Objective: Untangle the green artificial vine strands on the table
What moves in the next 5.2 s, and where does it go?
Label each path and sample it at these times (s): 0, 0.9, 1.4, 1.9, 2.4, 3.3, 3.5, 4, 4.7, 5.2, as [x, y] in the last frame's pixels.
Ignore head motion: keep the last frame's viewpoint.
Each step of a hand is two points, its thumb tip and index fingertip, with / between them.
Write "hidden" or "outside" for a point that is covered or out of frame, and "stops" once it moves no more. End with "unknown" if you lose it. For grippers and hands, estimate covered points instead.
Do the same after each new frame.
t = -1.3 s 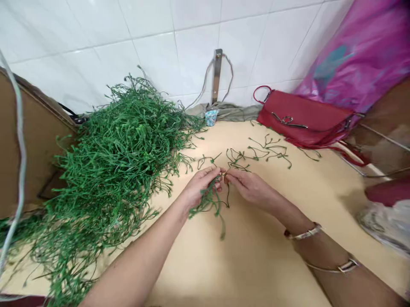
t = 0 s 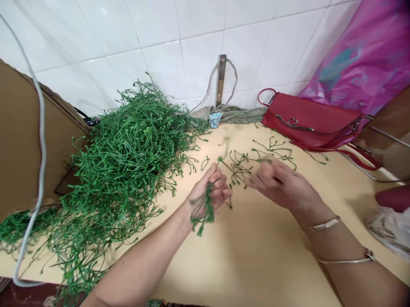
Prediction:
green vine stem with bunch of sprigs: [205, 205] [230, 191] [226, 195] [226, 198] [231, 193] [227, 189] [210, 198] [205, 207] [209, 195] [223, 195]
left hand: [219, 165]/[212, 184] [228, 171]/[220, 172] [229, 173]/[223, 175] [233, 173]/[226, 176] [236, 170]/[228, 174] [225, 165]/[222, 167] [227, 167]/[224, 173] [237, 177]/[227, 181] [219, 159]/[217, 165] [219, 163]/[213, 169]
right hand: [264, 166]/[262, 183] [227, 173]/[228, 179] [224, 175]/[227, 176] [232, 175]/[232, 180] [236, 169]/[236, 173] [229, 174]/[225, 177] [222, 189]/[233, 200] [224, 194]/[244, 200] [260, 153]/[265, 170] [230, 174]/[229, 173]

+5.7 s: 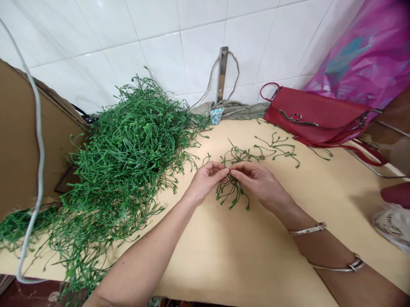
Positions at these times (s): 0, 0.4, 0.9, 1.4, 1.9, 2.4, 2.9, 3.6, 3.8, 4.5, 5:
green vine stem with bunch of sprigs: [231, 187] [222, 183] [227, 186] [231, 187] [231, 185] [228, 186] [232, 180] [231, 179] [232, 179] [238, 178] [229, 185]
left hand: [233, 170]/[224, 169] [224, 163]/[216, 166] [230, 168]/[221, 168] [228, 166]/[218, 168] [226, 165]/[216, 166] [228, 164]/[220, 167] [220, 160]/[214, 165] [231, 169]/[223, 169] [231, 170]/[222, 171] [235, 172]/[227, 173] [229, 167]/[222, 169]
right hand: [228, 171]/[228, 172] [229, 173]/[229, 169] [228, 173]/[227, 172] [237, 178]/[233, 178] [233, 166]/[228, 165] [231, 175]/[227, 177] [239, 163]/[231, 159] [230, 170]/[225, 171] [229, 169]/[229, 174] [236, 174]/[234, 178] [229, 171]/[229, 170]

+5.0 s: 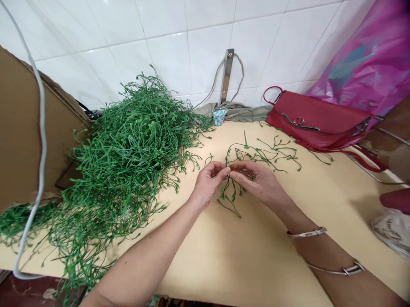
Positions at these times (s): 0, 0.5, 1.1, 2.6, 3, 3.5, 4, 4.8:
green vine stem with bunch of sprigs: [232, 185] [237, 178] [237, 173] [237, 161] [238, 169] [235, 163] [232, 164] [240, 174]
left hand: [233, 168]/[225, 170] [234, 168]/[226, 171] [236, 170]/[232, 173] [232, 164]/[227, 171] [222, 158]/[217, 164] [227, 160]/[222, 168] [224, 159]/[218, 167] [223, 160]/[224, 160]
right hand: [232, 172]/[232, 170] [232, 171]/[234, 177] [234, 174]/[238, 183] [238, 175]/[235, 182] [248, 167]/[235, 160] [233, 174]/[226, 179] [239, 175]/[232, 178] [246, 164]/[240, 163]

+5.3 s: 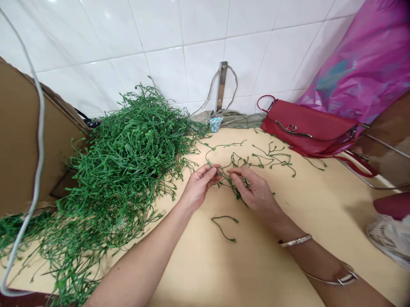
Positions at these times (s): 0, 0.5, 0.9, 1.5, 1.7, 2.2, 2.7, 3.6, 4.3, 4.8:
green vine stem with bunch of sprigs: [234, 182] [235, 183] [233, 181] [233, 184] [237, 187] [239, 187] stops
tangled handful of green vine sprigs: hidden hidden hidden [180, 167] [197, 169] [221, 184] [196, 180] [197, 191] [205, 200] [193, 198]
left hand: [218, 169]/[218, 167] [211, 162]/[209, 160] [196, 166]/[208, 176] [196, 167]/[200, 169] [224, 176]/[228, 175] [217, 169]/[214, 170] [194, 156]/[180, 144] [190, 173]/[195, 167] [202, 175]/[206, 173] [184, 162]/[189, 160]
right hand: [233, 175]/[227, 174] [233, 174]/[228, 174] [232, 173]/[227, 176] [230, 178]/[225, 181] [237, 171]/[228, 172] [224, 190]/[220, 188] [210, 211]/[191, 216] [218, 189]/[214, 176] [221, 169]/[203, 162] [213, 150]/[207, 157]

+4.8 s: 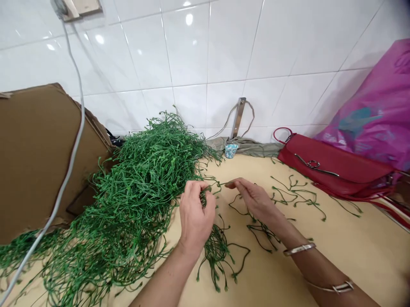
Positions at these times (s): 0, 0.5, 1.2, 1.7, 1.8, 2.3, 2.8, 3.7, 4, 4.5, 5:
tangled handful of green vine sprigs: [214, 237] [213, 236] [216, 239] [211, 231] [210, 233] [219, 242] [221, 237] [227, 237] [223, 235] [227, 238] [227, 239]
left hand: [205, 193]/[209, 191] [199, 186]/[207, 186] [220, 182]/[220, 178] [200, 180]/[198, 170] [199, 188]/[204, 168] [234, 194]/[235, 183] [230, 220]/[229, 225] [237, 224]/[233, 233] [234, 220]/[228, 230] [241, 225]/[237, 233] [237, 220]/[232, 230]
right hand: [234, 182]/[226, 188] [230, 183]/[225, 184] [237, 171]/[230, 164] [234, 179]/[230, 179] [243, 170]/[236, 172] [237, 186]/[235, 179] [247, 225]/[244, 219] [253, 213]/[245, 213] [253, 216]/[248, 213] [254, 218]/[248, 220] [263, 208]/[252, 196]

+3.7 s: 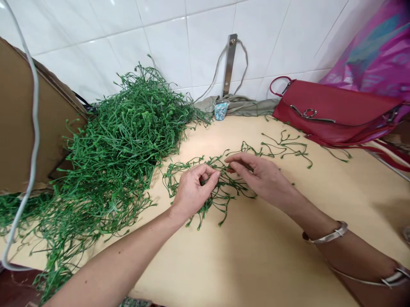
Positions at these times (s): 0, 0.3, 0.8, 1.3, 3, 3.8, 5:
green vine stem with bunch of sprigs: [240, 181] [240, 181] [240, 181] [240, 181] [240, 181] [240, 181] [246, 168]
tangled handful of green vine sprigs: [206, 186] [203, 185] [206, 187] [206, 187] [204, 191] [208, 192] [196, 179]
left hand: [217, 173]/[213, 182] [214, 170]/[209, 180] [221, 173]/[217, 182] [217, 169]/[212, 180] [216, 171]/[209, 183] [223, 174]/[217, 185] [201, 169]/[203, 174]
right hand: [234, 161]/[227, 164] [232, 163]/[228, 161] [235, 166]/[229, 168] [245, 154]/[234, 146] unknown

